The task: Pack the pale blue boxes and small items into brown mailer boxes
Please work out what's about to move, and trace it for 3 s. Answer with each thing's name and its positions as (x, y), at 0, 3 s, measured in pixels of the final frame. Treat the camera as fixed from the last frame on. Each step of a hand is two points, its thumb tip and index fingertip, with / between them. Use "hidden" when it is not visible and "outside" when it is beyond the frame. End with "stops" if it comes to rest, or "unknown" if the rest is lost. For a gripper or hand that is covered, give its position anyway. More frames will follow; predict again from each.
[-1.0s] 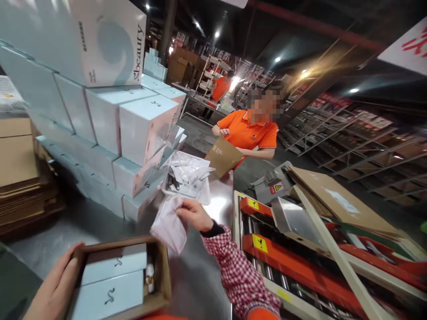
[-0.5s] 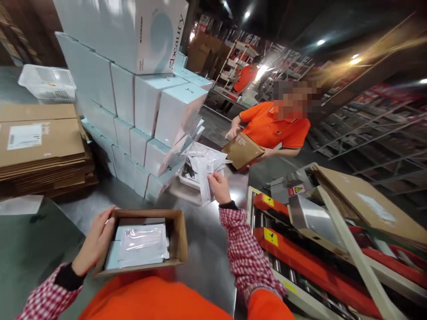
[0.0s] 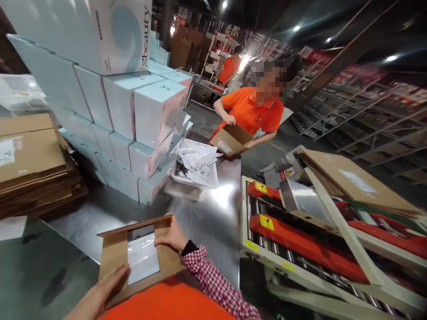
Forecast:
brown mailer box: (25, 149) (127, 258)
left hand: (115, 294)/(123, 263) (54, 244)/(58, 224)
right hand: (156, 240)/(162, 216) (170, 295)/(150, 285)

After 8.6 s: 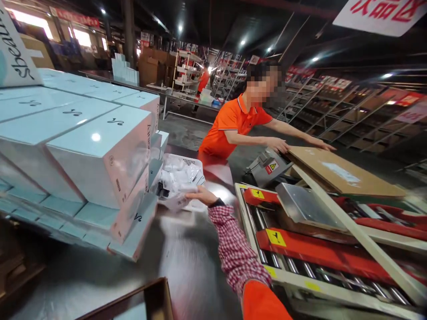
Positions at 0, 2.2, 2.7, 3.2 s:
white cooling patch sachet: (177, 201) hidden outside outside
small white-capped bottle: hidden (180, 198) outside hidden
right hand: (179, 197)/(178, 201) (175, 204)/(170, 197) outside/(153, 272) outside/(148, 301)

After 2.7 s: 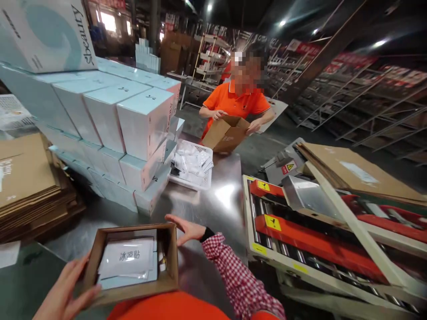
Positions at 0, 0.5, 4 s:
brown mailer box: (23, 171) (23, 171) (155, 257)
pale blue box: (148, 243) (133, 243) hidden
left hand: (94, 283)/(91, 255) (110, 273)/(119, 255) (93, 310)/(99, 270)
right hand: (177, 250)/(165, 219) (152, 258)/(160, 237) (190, 265)/(182, 255)

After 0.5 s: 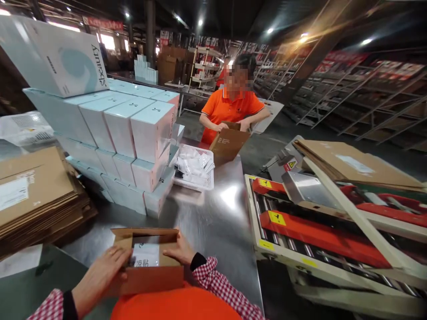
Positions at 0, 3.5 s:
brown mailer box: (30, 187) (166, 255)
left hand: (127, 268)/(134, 252) (117, 295)/(120, 260)
right hand: (164, 254)/(169, 234) (199, 251)/(191, 244)

